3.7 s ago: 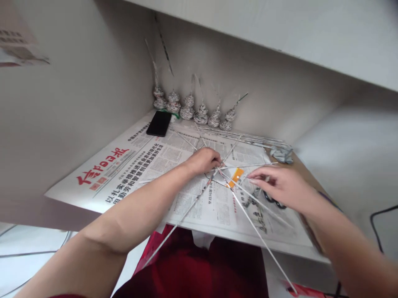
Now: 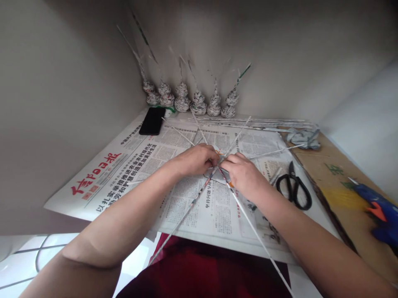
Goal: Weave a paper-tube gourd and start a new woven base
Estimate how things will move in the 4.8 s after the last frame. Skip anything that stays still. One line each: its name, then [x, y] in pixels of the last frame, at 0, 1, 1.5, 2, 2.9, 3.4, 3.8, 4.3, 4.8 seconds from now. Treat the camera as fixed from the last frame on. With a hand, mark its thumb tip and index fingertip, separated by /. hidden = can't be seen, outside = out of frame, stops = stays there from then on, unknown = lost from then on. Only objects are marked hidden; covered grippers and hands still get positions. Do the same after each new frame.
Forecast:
left hand: [211, 164]/[216, 169] [212, 162]/[219, 165] [213, 163]/[218, 165] [213, 160]/[219, 165] [211, 162]/[217, 164] [214, 157]/[219, 161] [210, 162]/[215, 164] stops
right hand: [228, 169]/[221, 174] [229, 169]/[221, 174] [230, 167]/[220, 173] [236, 162]/[226, 164] [230, 167]/[219, 169] [229, 164]/[223, 165] [227, 166]/[219, 167] stops

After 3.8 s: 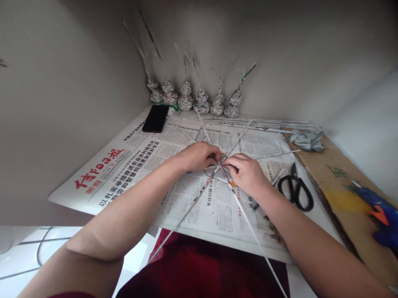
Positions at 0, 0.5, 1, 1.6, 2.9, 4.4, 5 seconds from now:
left hand: [213, 161]/[218, 163] [212, 160]/[219, 163] [212, 162]/[218, 164] [214, 154]/[220, 155] [213, 162]/[219, 166] [216, 169]/[222, 160] [215, 169]/[224, 158]

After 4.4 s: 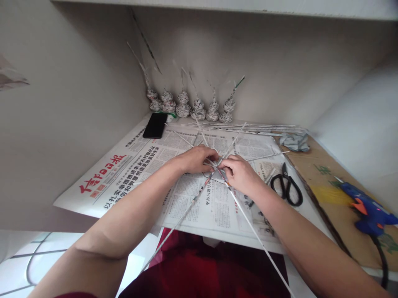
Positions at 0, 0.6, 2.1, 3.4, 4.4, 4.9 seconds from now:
star-shaped paper-tube base: [216, 168] [215, 166] [222, 167] [202, 162] [199, 162] [198, 161]
left hand: [213, 171]/[218, 162] [212, 170]/[220, 160] [211, 151]/[213, 151] [213, 156]/[216, 158] [214, 159]/[215, 161] [214, 160]/[215, 160]
right hand: [227, 168]/[218, 170] [229, 165]/[219, 165] [269, 158]/[260, 160] [244, 136]/[243, 132] [222, 128]/[221, 128] [224, 128]/[225, 125]

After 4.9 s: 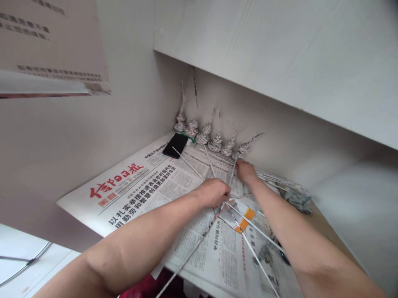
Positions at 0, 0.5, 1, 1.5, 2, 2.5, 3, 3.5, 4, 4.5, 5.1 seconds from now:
pair of rolled paper tubes: hidden [258, 132] [264, 225] [275, 290] [275, 292] [272, 291] [270, 292] [268, 293] [272, 296] [267, 287] [267, 284]
left hand: [226, 198]/[227, 198] [226, 199]/[227, 199] [240, 193]/[245, 185] [256, 202]/[252, 204] [261, 208]/[256, 209] [256, 200]/[253, 209] [262, 207]/[255, 213] [255, 191]/[256, 211] [271, 224]/[257, 223] [266, 209]/[263, 219] [266, 220]/[258, 220]
right hand: [236, 166]/[236, 164] [266, 141]/[258, 135] [270, 232]/[262, 222] [274, 293]/[263, 290] [268, 277]/[257, 274] [267, 282]/[253, 271] [263, 275]/[254, 280] [263, 274]/[252, 271] [264, 271]/[250, 268] [259, 256]/[247, 252] [259, 253]/[247, 250]

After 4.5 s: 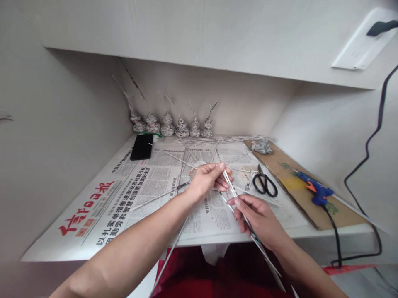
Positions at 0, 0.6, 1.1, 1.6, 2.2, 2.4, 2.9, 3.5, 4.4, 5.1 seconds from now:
blue hot glue gun: [317, 189] [317, 189] [317, 189] [317, 189] [317, 189] [317, 189] [317, 189] [319, 189] hidden [280, 179]
left hand: [228, 163]/[231, 172] [232, 172]/[228, 175] [227, 166]/[223, 176] [233, 172]/[229, 174] [225, 164]/[223, 174] [225, 163]/[229, 169] [233, 177]/[231, 173] [231, 173]/[225, 172] [235, 176]/[225, 173] [235, 176]/[225, 174]
right hand: [235, 199]/[229, 202] [235, 197]/[229, 200] [232, 198]/[226, 204] [235, 195]/[229, 200] [231, 196]/[226, 201] [233, 194]/[228, 199] [233, 194]/[227, 200] [318, 190]/[326, 199] unknown

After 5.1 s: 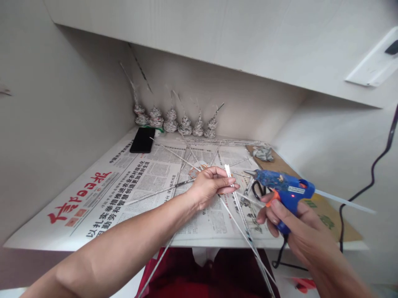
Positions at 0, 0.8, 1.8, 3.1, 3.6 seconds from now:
pair of rolled paper tubes: [243, 217] [243, 218] [243, 217] [248, 222] [249, 224]
blue hot glue gun: [286, 189] [270, 188] [275, 179] [313, 173] [311, 185]
right hand: [270, 198]/[263, 199] [256, 196]/[257, 198] [260, 188]/[263, 196] [304, 181]/[308, 171] [323, 198]/[318, 183]

